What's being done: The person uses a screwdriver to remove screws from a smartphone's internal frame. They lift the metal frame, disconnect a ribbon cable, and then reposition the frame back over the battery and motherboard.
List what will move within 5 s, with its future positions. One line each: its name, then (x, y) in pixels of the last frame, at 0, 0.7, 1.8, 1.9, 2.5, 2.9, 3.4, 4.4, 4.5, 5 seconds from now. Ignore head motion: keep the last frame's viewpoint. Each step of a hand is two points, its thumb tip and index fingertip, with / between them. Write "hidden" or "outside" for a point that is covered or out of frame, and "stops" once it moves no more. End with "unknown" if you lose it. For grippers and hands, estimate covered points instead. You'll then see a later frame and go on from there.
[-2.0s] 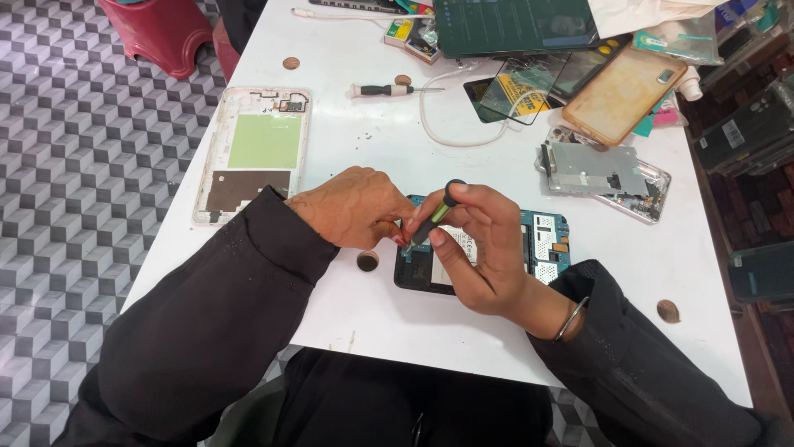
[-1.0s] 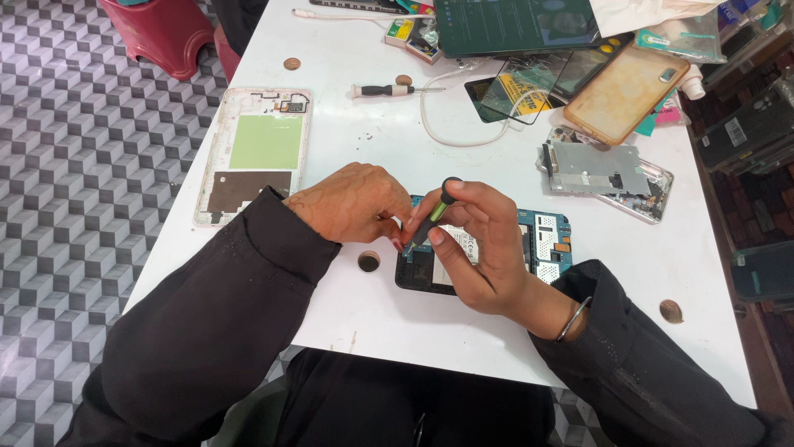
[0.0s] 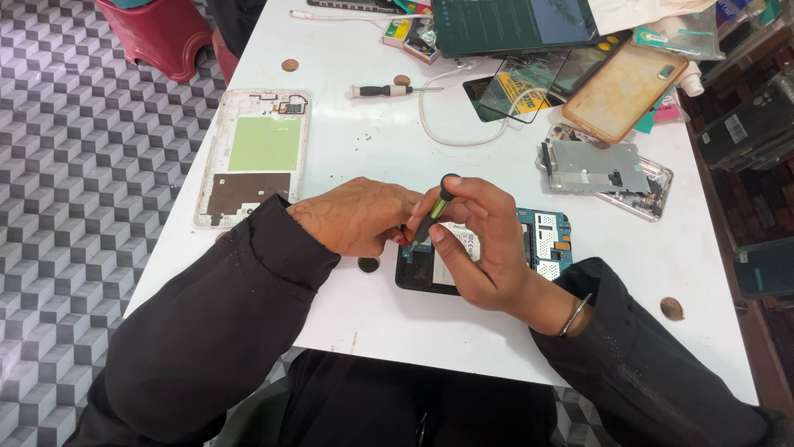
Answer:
black and green screwdriver: (432, 216) (437, 209) (435, 205) (435, 205) (517, 129) (572, 96) (608, 66) hidden hidden hidden
left hand: (383, 243)/(408, 234) (387, 233)/(409, 225) (360, 155)/(362, 152) (364, 149)/(367, 144) (411, 203)/(415, 191) (424, 265)/(428, 223) (436, 258)/(428, 224) (437, 261)/(427, 226) (438, 260)/(428, 225) (432, 255)/(417, 229)
right hand: (432, 232)/(449, 182) (441, 221)/(455, 172) (441, 215)/(450, 166) (440, 215)/(450, 164) (515, 141)/(558, 77) (571, 101)/(633, 47) (599, 80)/(644, 26) (584, 101)/(581, 22) stops

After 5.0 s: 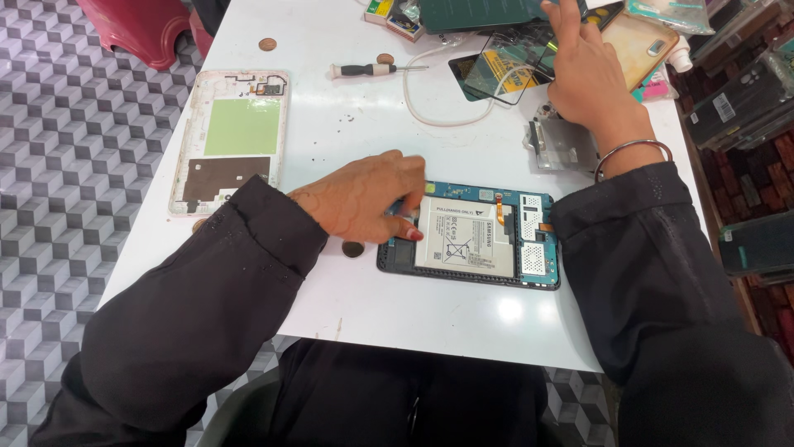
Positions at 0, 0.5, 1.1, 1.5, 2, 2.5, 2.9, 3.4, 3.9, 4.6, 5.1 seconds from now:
black and green screwdriver: hidden (597, 38) (585, 197) (572, 198) (578, 201) (600, 197) (601, 187) (605, 179) (593, 180) (576, 163) (580, 178)
left hand: (414, 242)/(398, 215) (414, 239)/(399, 210) (468, 256)/(478, 197) (523, 276)/(507, 207) (521, 267)/(509, 206) (517, 268)/(518, 214) (529, 268)/(524, 218) (534, 260)/(531, 221) (513, 225)/(522, 195) (517, 214)/(516, 190) (499, 213)/(513, 195)
right hand: (564, 80)/outside (609, 47)/(600, 12) (551, 231)/(558, 185) (546, 241)/(550, 188) (556, 222)/(562, 196) (594, 219)/(586, 179) (578, 201)/(591, 174) (575, 188)/(593, 166) (567, 189)/(583, 169) (561, 152)/(575, 156) (590, 140)/(571, 169)

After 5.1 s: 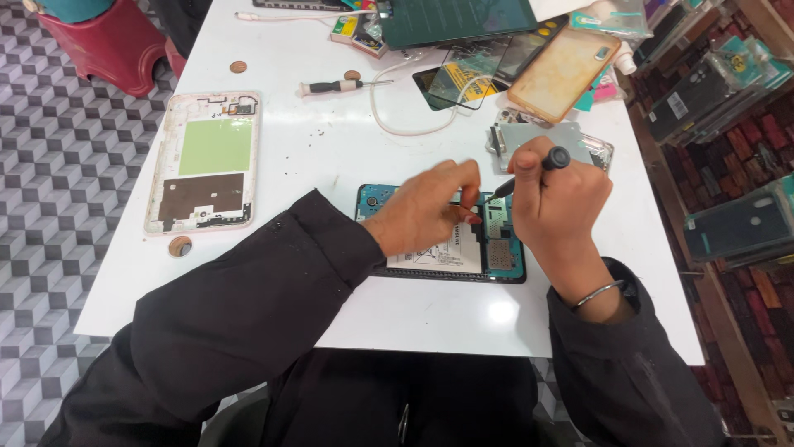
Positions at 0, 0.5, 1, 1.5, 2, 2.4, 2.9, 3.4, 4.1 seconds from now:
black and green screwdriver: (521, 178) (539, 165) (520, 153) (528, 122) (539, 123) (538, 125) (584, 107) (524, 175) (531, 169)
left hand: (458, 216)/(466, 198) (474, 219)/(460, 200) (461, 172)/(455, 155) (468, 260)/(472, 190) (483, 310)/(489, 187) (485, 292)/(488, 189) (483, 293)/(492, 193) (446, 303)/(459, 170) (450, 301)/(451, 171)
right hand: (522, 142)/(515, 170) (511, 138)/(517, 144) (489, 154)/(506, 138) (519, 125)/(580, 74) (538, 118)/(582, 75) (537, 120)/(580, 77) (586, 102)/(609, 65) (501, 248)/(485, 154) (501, 237)/(496, 153)

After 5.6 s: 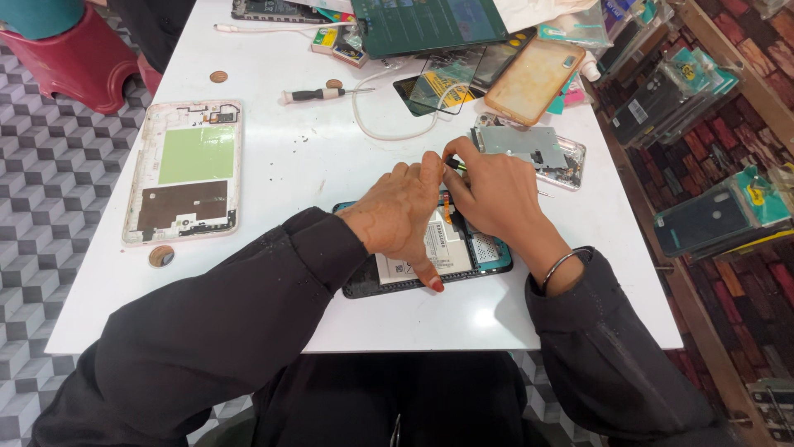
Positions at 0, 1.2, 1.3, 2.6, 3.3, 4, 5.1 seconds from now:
black and green screwdriver: (464, 170) (468, 169) (467, 169) (455, 182) (455, 184) (512, 135) (495, 164)
blue U-shaped motherboard: (442, 199) (442, 199) (442, 199) (420, 205) (424, 208) (419, 165) (402, 130)
left hand: (436, 295)/(432, 181) (354, 294)/(392, 174) (349, 293)/(388, 180) (372, 251)/(392, 168) (406, 274)/(398, 197) (402, 186)/(403, 177) (398, 143)/(396, 117)
right hand: (443, 169)/(448, 156) (442, 167)/(452, 159) (442, 168)/(452, 159) (442, 259)/(433, 178) (440, 261)/(434, 180) (496, 121)/(499, 125) (455, 174)/(482, 171)

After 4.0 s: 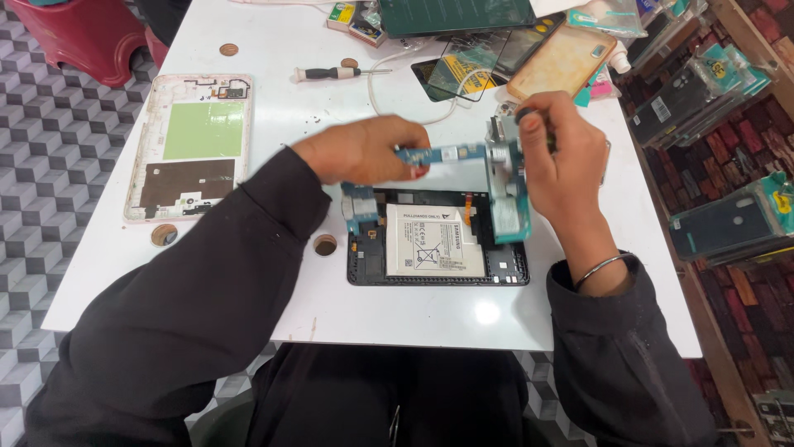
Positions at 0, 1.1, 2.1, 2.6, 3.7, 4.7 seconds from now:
black and green screwdriver: (541, 127) (519, 157) (498, 179) (543, 164) (531, 155) (537, 143)
blue U-shaped motherboard: (437, 154) (420, 115) (409, 114) stops
left hand: (419, 174)/(419, 166) (415, 129)/(415, 101) (457, 289)/(469, 165) (477, 213)/(460, 206) (478, 203)/(463, 198) (475, 201)/(468, 197)
right hand: (525, 110)/(527, 114) (476, 165)/(504, 163) (471, 195)/(480, 193) (572, 108)/(536, 164) (532, 117)/(521, 157) (549, 111)/(580, 103)

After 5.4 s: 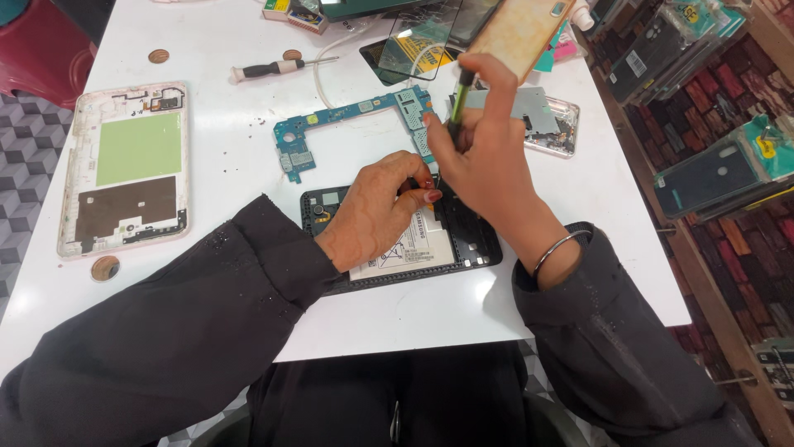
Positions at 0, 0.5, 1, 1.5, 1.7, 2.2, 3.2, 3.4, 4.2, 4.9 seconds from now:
black and green screwdriver: (455, 118) (463, 132) (470, 128) (475, 124) (477, 123) (475, 138) (466, 147) (470, 150) (472, 164) (478, 168)
left hand: (432, 195)/(421, 192) (427, 193)/(430, 189) (428, 189)/(429, 191) (426, 186)/(425, 190) (427, 186)/(426, 190) (426, 184)/(426, 185) (426, 197)/(428, 186) (425, 206)/(431, 185) (431, 313)/(437, 166) (444, 289)/(450, 167)
right hand: (435, 121)/(474, 63) (450, 114)/(480, 75) (465, 110)/(493, 72) (466, 106)/(502, 65) (467, 97)/(508, 55) (458, 101)/(506, 83) (459, 133)/(491, 98) (461, 155)/(499, 104) (466, 186)/(465, 160) (472, 189)/(478, 169)

